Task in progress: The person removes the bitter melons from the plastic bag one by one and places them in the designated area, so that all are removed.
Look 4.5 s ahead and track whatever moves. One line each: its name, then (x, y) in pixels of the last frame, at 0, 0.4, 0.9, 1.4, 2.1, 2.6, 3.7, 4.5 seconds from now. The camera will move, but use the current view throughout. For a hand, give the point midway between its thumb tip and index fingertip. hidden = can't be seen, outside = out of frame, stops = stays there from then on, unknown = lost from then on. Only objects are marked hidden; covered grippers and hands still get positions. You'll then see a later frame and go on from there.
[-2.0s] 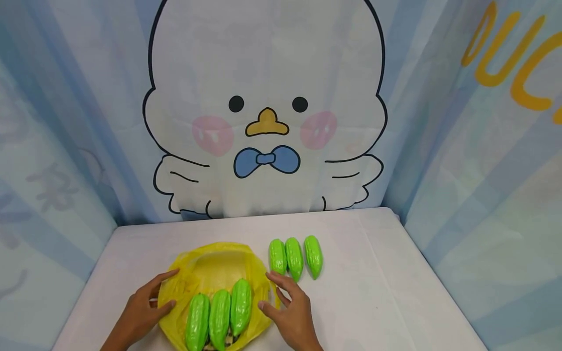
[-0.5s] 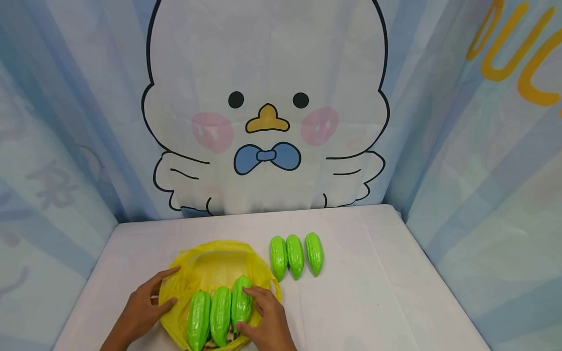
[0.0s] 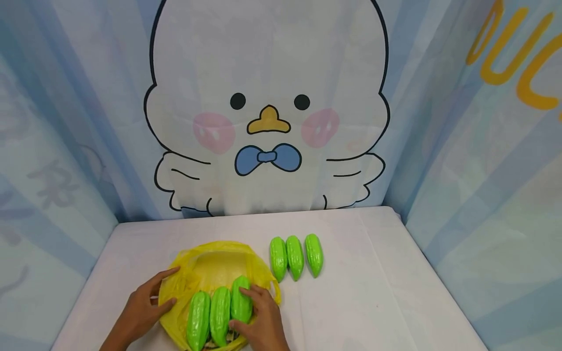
green bitter melon: (241, 303) (242, 303) (244, 299) (248, 292) (258, 278) (270, 269) (299, 254) (324, 247)
right hand: (236, 301) (238, 303) (242, 298) (246, 289) (258, 276) (270, 266) (301, 252) (325, 245)

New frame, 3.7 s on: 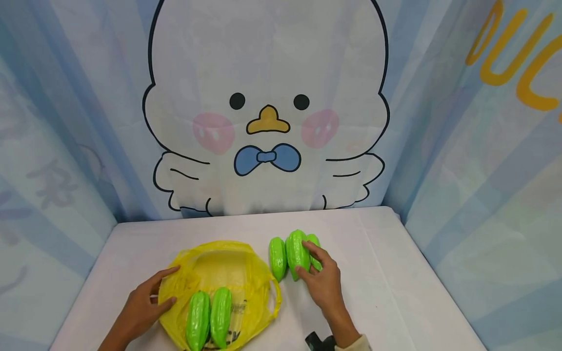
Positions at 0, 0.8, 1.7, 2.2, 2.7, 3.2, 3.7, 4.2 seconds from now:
green bitter melon: (299, 254) (323, 248) (337, 249) stops
right hand: (301, 253) (324, 246) (338, 248) (337, 251) (336, 252) (337, 252) (338, 248) (326, 247)

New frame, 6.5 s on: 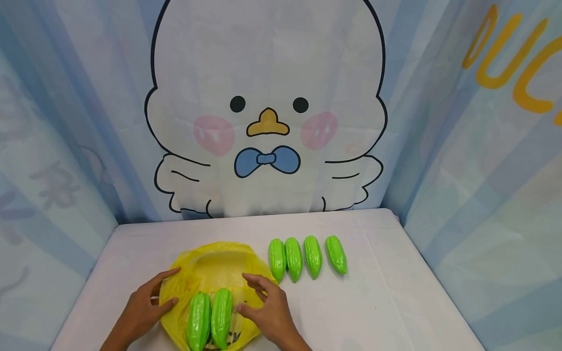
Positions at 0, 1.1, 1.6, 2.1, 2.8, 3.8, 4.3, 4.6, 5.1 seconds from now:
green bitter melon: (221, 317) (221, 318) (221, 318) (222, 318) (229, 304) (246, 284) (256, 278) (263, 272) (273, 266)
right hand: (241, 286) (222, 305) (219, 309) (219, 309) (227, 293) (248, 273) (257, 267) (264, 262) (273, 258)

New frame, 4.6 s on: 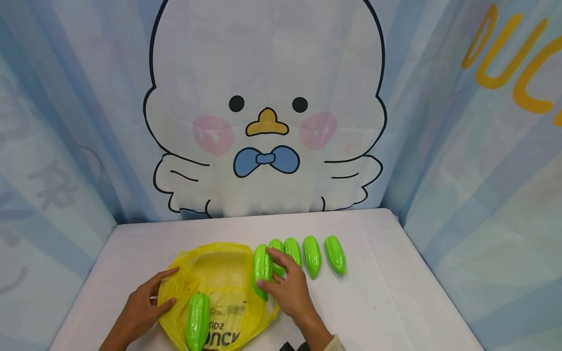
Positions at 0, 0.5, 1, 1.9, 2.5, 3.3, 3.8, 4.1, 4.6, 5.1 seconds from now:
green bitter melon: (263, 272) (272, 266) (282, 264) (306, 260) (320, 255) (339, 250) (349, 246) (355, 246) (359, 248) (358, 252)
right hand: (263, 262) (273, 258) (283, 256) (306, 253) (322, 248) (341, 243) (352, 239) (357, 239) (361, 242) (360, 246)

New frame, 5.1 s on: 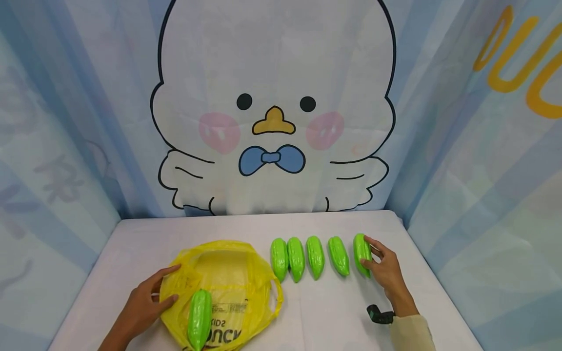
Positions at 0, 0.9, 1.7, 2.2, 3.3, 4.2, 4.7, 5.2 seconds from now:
right hand: (364, 248) (361, 247) (364, 243) (356, 240) (314, 252) (291, 258) (278, 263) (266, 269)

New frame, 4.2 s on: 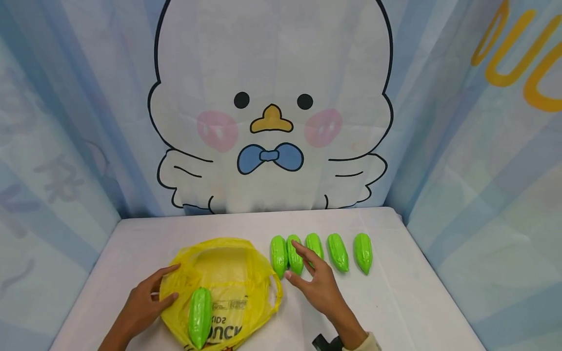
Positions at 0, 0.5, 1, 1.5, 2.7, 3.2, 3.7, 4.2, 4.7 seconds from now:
right hand: (290, 255) (278, 261) (265, 267) (250, 273) (221, 292) (211, 298) (205, 303) stops

